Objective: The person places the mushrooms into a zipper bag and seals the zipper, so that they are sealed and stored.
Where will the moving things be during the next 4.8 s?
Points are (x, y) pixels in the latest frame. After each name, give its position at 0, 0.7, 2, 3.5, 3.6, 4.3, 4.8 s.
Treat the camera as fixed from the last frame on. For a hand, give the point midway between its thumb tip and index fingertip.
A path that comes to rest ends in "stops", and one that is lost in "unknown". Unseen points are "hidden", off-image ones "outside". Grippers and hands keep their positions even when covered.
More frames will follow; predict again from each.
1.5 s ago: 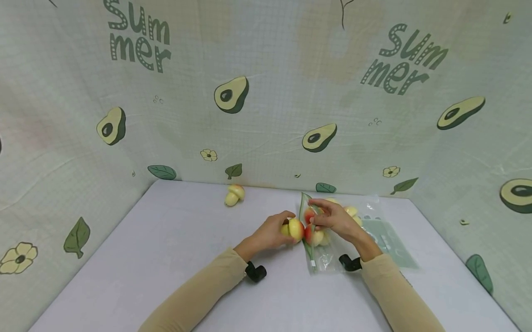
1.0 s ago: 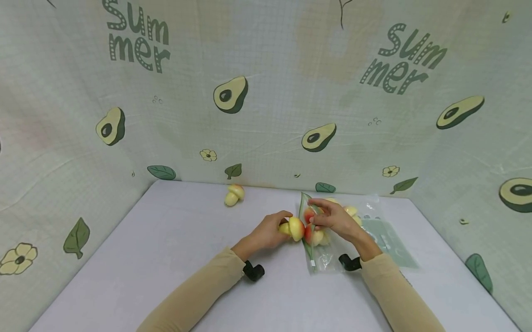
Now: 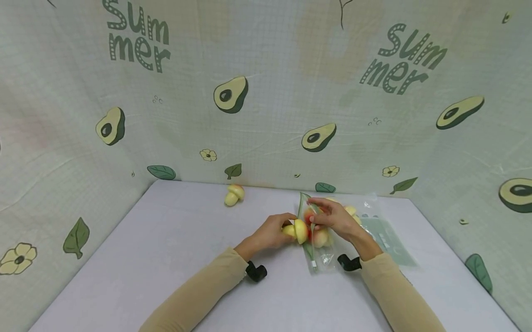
yellow toy mushroom: (297, 231) (304, 231) (311, 236) (318, 236) stops
left hand: (298, 232) (307, 232) (308, 237) (312, 237) (312, 237) (298, 233) (283, 226)

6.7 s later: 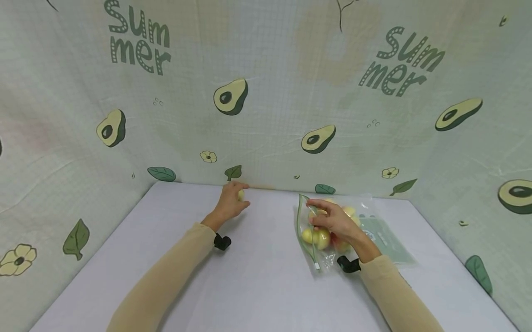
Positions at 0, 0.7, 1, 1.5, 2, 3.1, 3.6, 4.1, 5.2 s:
yellow toy mushroom: (239, 195) (236, 194) (234, 194) (235, 194) (237, 196) (257, 216) (268, 220) (277, 226) (291, 230)
left hand: (249, 196) (238, 195) (234, 195) (234, 195) (236, 197) (258, 217) (267, 222) (276, 227) (289, 230)

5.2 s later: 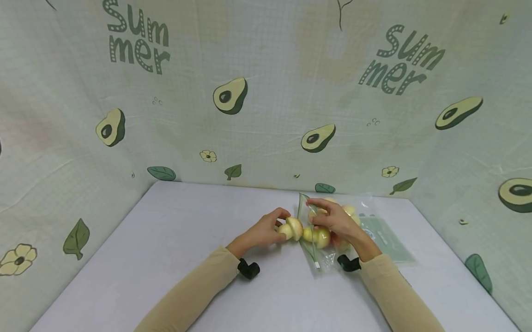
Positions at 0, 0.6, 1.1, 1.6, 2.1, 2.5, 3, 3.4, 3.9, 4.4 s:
yellow toy mushroom: (291, 230) (293, 232) (296, 233) (298, 233) (301, 234) (303, 234) (305, 235) (306, 234) stops
left hand: (289, 229) (292, 232) (296, 233) (297, 233) (301, 234) stops

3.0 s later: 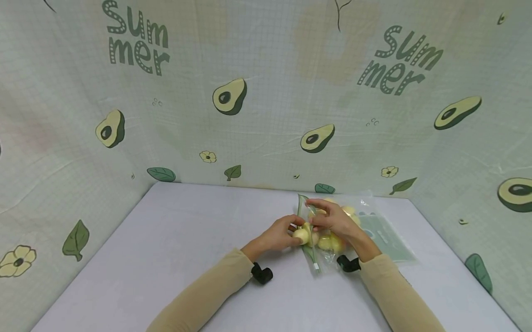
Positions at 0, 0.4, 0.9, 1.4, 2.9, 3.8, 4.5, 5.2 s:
yellow toy mushroom: (305, 235) (305, 234) (306, 233) (310, 235) (313, 234) (318, 236) stops

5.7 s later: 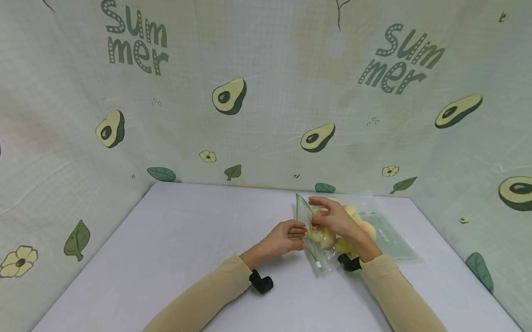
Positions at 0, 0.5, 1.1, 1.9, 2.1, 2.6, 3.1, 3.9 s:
left hand: (308, 239) (306, 241) (307, 245) (309, 254) (310, 254) (312, 258) (315, 259) (321, 274)
right hand: (312, 210) (314, 208) (314, 206) (321, 214) (323, 218) (325, 229) (330, 249) (330, 268)

